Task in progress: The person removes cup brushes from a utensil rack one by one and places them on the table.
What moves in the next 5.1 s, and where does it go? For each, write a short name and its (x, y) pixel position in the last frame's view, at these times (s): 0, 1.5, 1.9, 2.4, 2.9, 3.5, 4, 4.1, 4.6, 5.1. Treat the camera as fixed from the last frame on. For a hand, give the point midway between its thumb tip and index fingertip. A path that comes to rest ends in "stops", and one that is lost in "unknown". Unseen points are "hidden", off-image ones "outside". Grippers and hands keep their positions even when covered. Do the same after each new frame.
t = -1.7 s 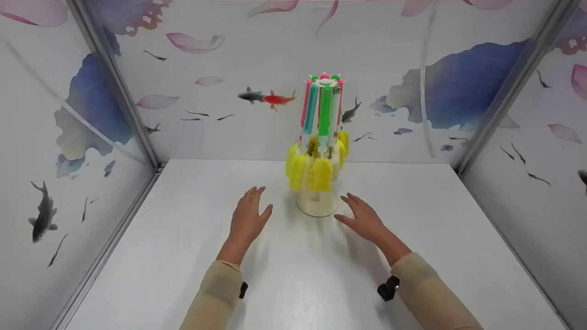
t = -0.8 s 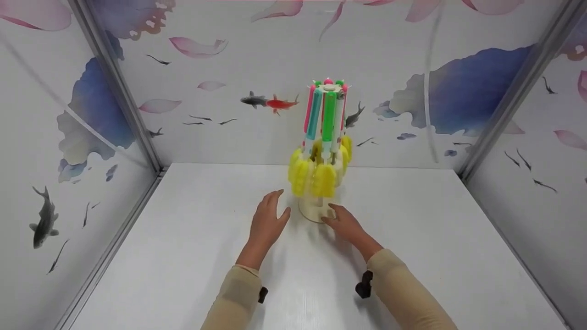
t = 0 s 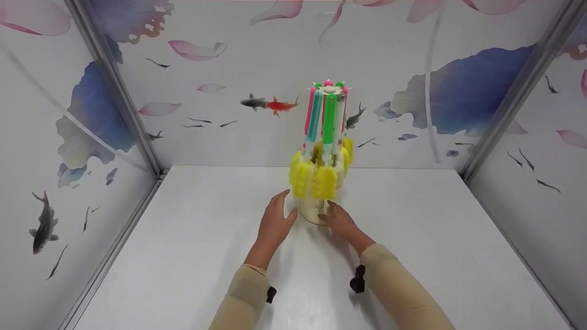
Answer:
cream brush rack: (322, 163) (322, 164) (323, 163) (322, 164) (323, 165) (322, 170) (324, 174) (324, 176) (326, 180) (327, 186)
blue-handled sponge brush: (309, 143) (310, 144) (310, 144) (310, 144) (308, 145) (305, 148) (306, 153) (307, 155) (308, 162) (309, 169)
green-handled sponge brush: (327, 147) (327, 147) (328, 148) (328, 148) (326, 150) (323, 153) (325, 158) (325, 160) (327, 166) (329, 173)
right hand: (329, 208) (328, 196) (326, 196) (327, 195) (327, 197) (325, 201) (326, 208) (327, 210) (328, 216) (329, 223)

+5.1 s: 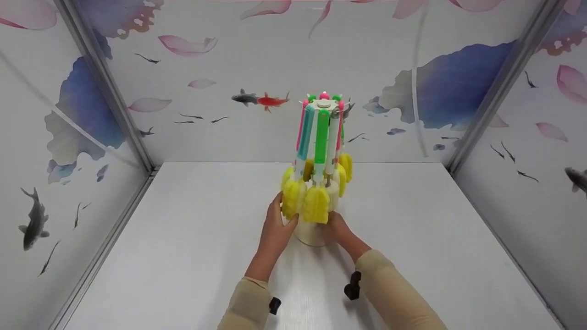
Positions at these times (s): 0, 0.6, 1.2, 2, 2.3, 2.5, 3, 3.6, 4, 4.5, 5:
right hand: (321, 215) (324, 223) (323, 224) (355, 202) (365, 192) (367, 180) (363, 144) (347, 123) (344, 117) stops

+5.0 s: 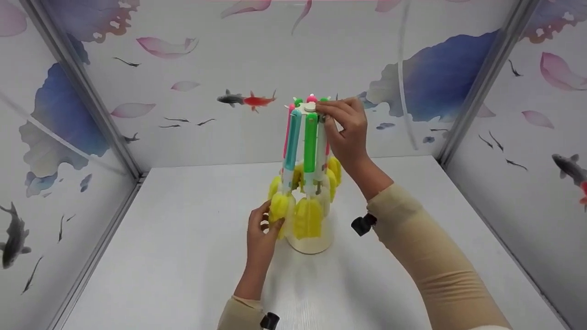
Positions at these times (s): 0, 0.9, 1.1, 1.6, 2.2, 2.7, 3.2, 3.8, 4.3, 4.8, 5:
blue-handled sponge brush: (288, 172) (287, 176) (286, 177) (282, 179) (256, 180) (234, 183) (219, 183) (210, 188) (208, 195) (204, 202) (203, 207)
left hand: (282, 210) (279, 212) (280, 213) (275, 214) (251, 217) (231, 220) (215, 218) (205, 220) (205, 223) (199, 228) (198, 229)

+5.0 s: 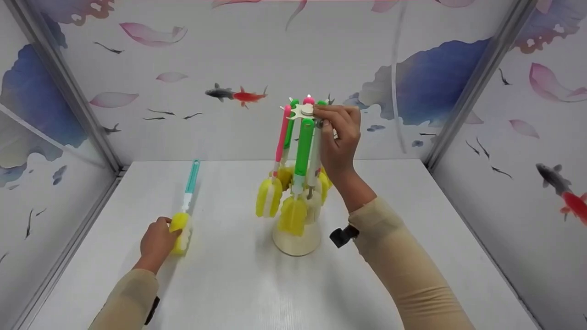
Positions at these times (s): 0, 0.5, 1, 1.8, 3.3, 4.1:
left hand: (180, 228) (181, 229) (183, 232) (184, 231) (209, 212) (256, 217)

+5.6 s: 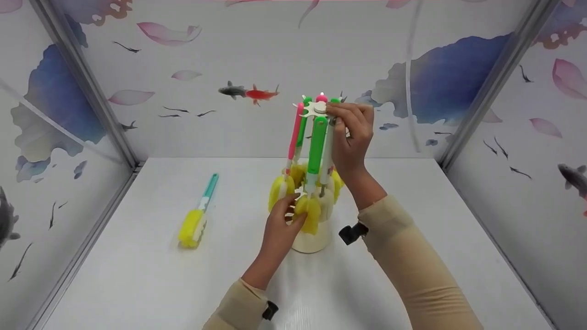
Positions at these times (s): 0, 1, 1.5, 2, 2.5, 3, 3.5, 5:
green-handled sponge brush: (312, 176) (311, 177) (292, 172) (263, 168) (247, 183) (238, 190) (237, 191) (226, 209)
left hand: (308, 204) (306, 208) (288, 204) (264, 202) (244, 213) (235, 218) (233, 215) (224, 227)

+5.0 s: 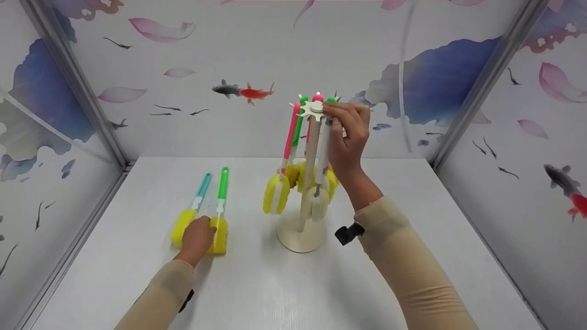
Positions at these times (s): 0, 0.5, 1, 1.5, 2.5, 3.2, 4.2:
left hand: (218, 227) (219, 228) (220, 227) (220, 228) (228, 219) (247, 222) (285, 213)
right hand: (335, 116) (334, 116) (334, 116) (334, 115) (328, 118) (322, 117) (318, 117)

